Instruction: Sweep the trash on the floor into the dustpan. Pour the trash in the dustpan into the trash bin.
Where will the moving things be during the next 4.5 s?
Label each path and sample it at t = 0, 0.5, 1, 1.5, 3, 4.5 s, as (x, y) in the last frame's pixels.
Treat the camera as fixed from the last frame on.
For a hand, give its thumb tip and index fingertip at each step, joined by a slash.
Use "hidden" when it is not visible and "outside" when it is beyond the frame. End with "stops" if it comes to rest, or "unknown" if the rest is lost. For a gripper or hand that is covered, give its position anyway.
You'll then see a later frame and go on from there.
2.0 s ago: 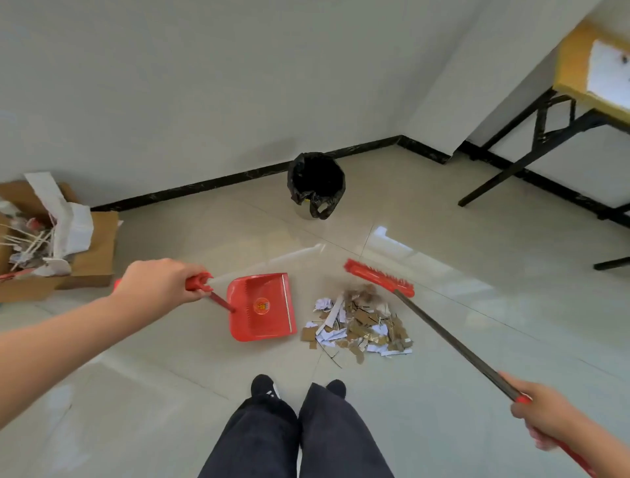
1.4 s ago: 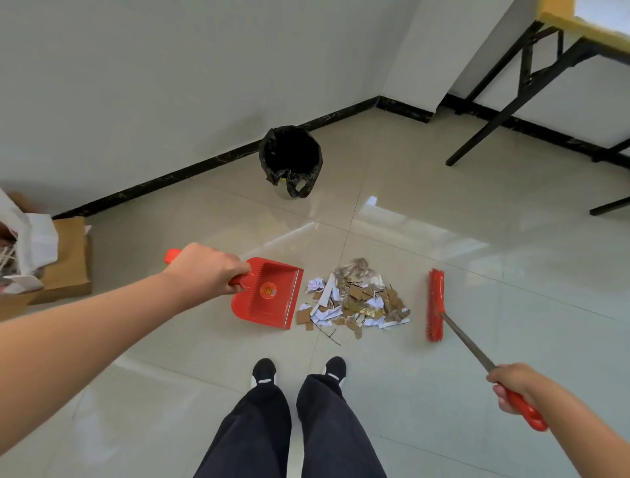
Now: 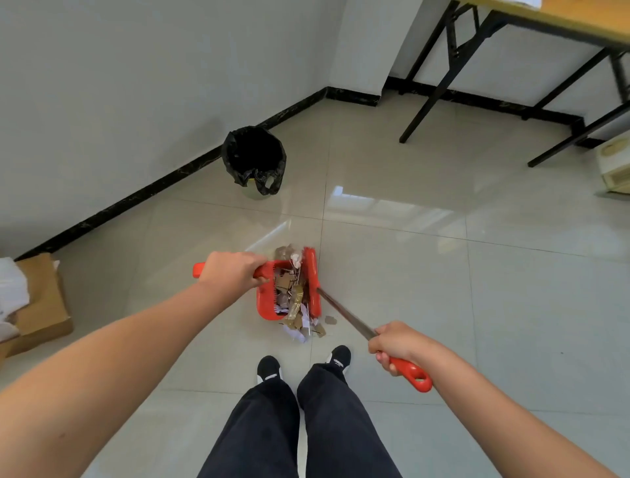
red broom with metal handle: (312, 283) (379, 255) (405, 274) (424, 257) (297, 172) (367, 106)
red long-handled dustpan: (278, 291) (299, 287) (369, 247) (370, 181) (254, 84) (330, 45)
pile of paper and cardboard scraps: (295, 296) (302, 282) (325, 245) (311, 180) (268, 149) (256, 162)
left hand: (268, 272)/(259, 266) (237, 278)/(231, 272) (267, 188)/(252, 176) (124, 101)/(97, 129) (87, 199)/(79, 210) (238, 71)/(232, 72)
right hand: (376, 353)/(372, 346) (438, 334)/(434, 330) (466, 329)/(468, 325) (474, 291)/(480, 287) (383, 202)/(378, 197) (427, 141)/(426, 145)

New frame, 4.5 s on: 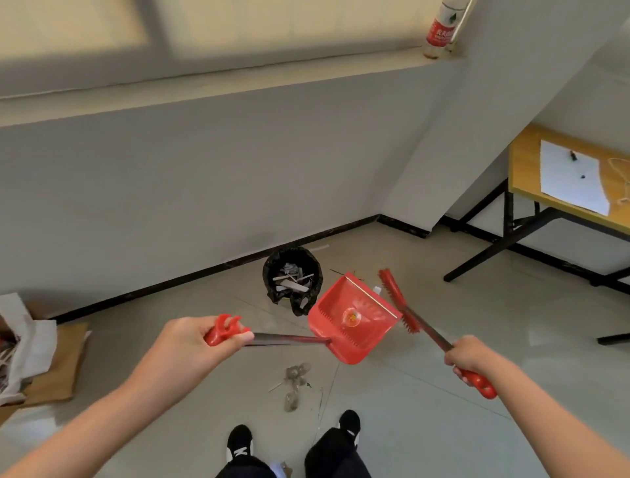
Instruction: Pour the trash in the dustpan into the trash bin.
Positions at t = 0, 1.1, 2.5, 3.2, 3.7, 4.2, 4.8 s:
red broom with metal handle: (400, 302) (347, 226) (424, 248) (380, 316) (308, 410) outside outside
red long-handled dustpan: (351, 319) (341, 288) (352, 298) (303, 341) (236, 386) (189, 452) (177, 412)
left hand: (255, 335)/(252, 328) (330, 311)/(314, 330) (327, 309)/(318, 311) (263, 338)/(252, 338) (203, 360)/(194, 357) (160, 418)/(156, 396) (172, 384)/(180, 364)
right hand: (457, 365)/(456, 368) (411, 263)/(398, 256) (483, 307)/(477, 305) (426, 413)/(419, 390) outside outside outside

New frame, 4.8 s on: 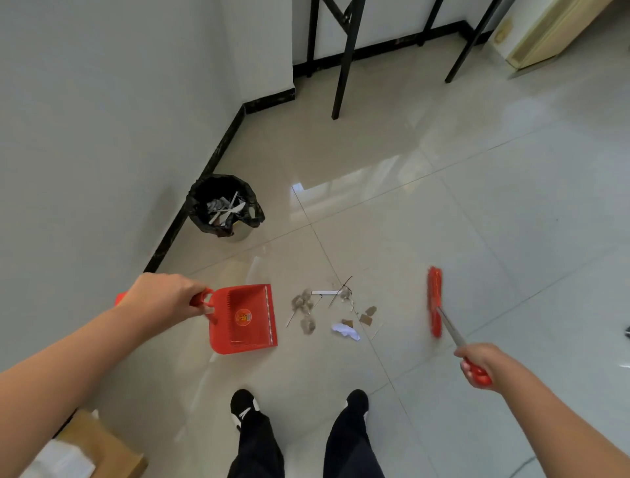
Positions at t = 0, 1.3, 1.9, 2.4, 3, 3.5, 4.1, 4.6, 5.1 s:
red broom with metal handle: (435, 302) (257, 322) (303, 254) (207, 332) (284, 293) (223, 309) (140, 355) (278, 272) (358, 232)
red long-handled dustpan: (242, 318) (217, 333) (193, 337) (194, 340) (155, 356) (133, 352) (115, 364) (144, 322) (255, 178)
left hand: (217, 304)/(207, 293) (175, 330)/(168, 320) (130, 359)/(122, 356) (157, 344)/(141, 348) (64, 376)/(58, 367) (62, 381)/(51, 379) (54, 375)/(51, 369) outside outside
right hand: (463, 362)/(469, 367) (370, 435)/(361, 387) (347, 339)/(339, 329) (273, 418)/(272, 395) (342, 355)/(340, 346) (254, 405)/(247, 404) (248, 456)/(240, 432) (355, 326)/(349, 319) (398, 250)/(398, 244)

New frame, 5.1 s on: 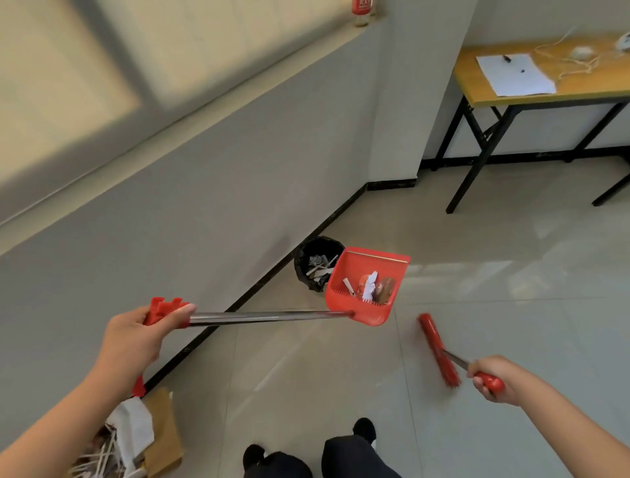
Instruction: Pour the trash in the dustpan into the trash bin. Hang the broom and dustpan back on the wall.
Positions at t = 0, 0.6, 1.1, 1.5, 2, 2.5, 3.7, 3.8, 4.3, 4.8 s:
red broom with metal handle: (439, 350) (397, 307) (370, 300) (369, 316) (363, 323) (391, 313) (483, 185) (474, 170) (462, 119) (466, 63)
red long-handled dustpan: (365, 287) (339, 250) (314, 260) (313, 255) (309, 254) (334, 226) (436, 196) (435, 185) (446, 149) (463, 117)
left hand: (193, 306)/(186, 322) (243, 342)/(244, 360) (260, 387)/(262, 397) (271, 395)/(276, 405) (276, 406)/(280, 416) (232, 383)/(235, 406) (418, 177)/(400, 180) (421, 172)/(404, 173) (447, 138)/(441, 137) (465, 111)/(467, 105)
right hand: (477, 386)/(479, 380) (464, 330)/(470, 328) (439, 318)/(441, 314) (438, 326)/(441, 323) (441, 336)/(440, 332) (470, 343)/(471, 341) (518, 209)/(521, 202) (513, 190)/(516, 185) (488, 123)/(491, 118) (491, 74)/(491, 69)

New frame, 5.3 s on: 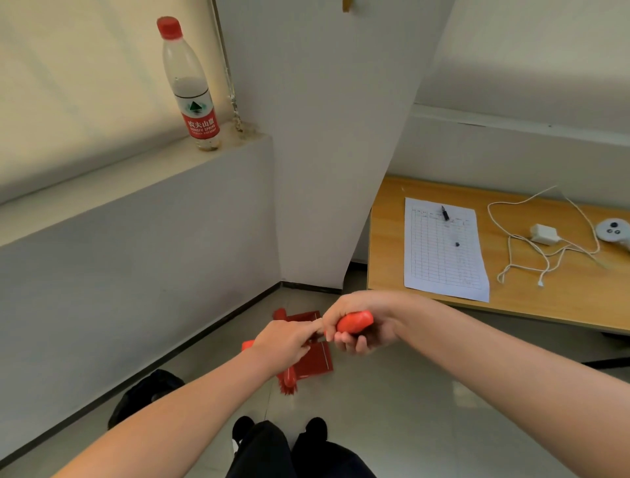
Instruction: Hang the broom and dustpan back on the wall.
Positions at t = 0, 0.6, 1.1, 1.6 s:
red broom with metal handle: (287, 375) (322, 245) (327, 174) (326, 156)
red long-handled dustpan: (310, 357) (321, 348) (311, 228) (311, 205)
left hand: (314, 342)/(321, 339) (330, 261)/(316, 250) (337, 155)/(329, 150) (341, 145)/(337, 145)
right hand: (331, 339)/(329, 338) (320, 195)/(315, 180) (331, 83)/(323, 95) (336, 84)/(327, 89)

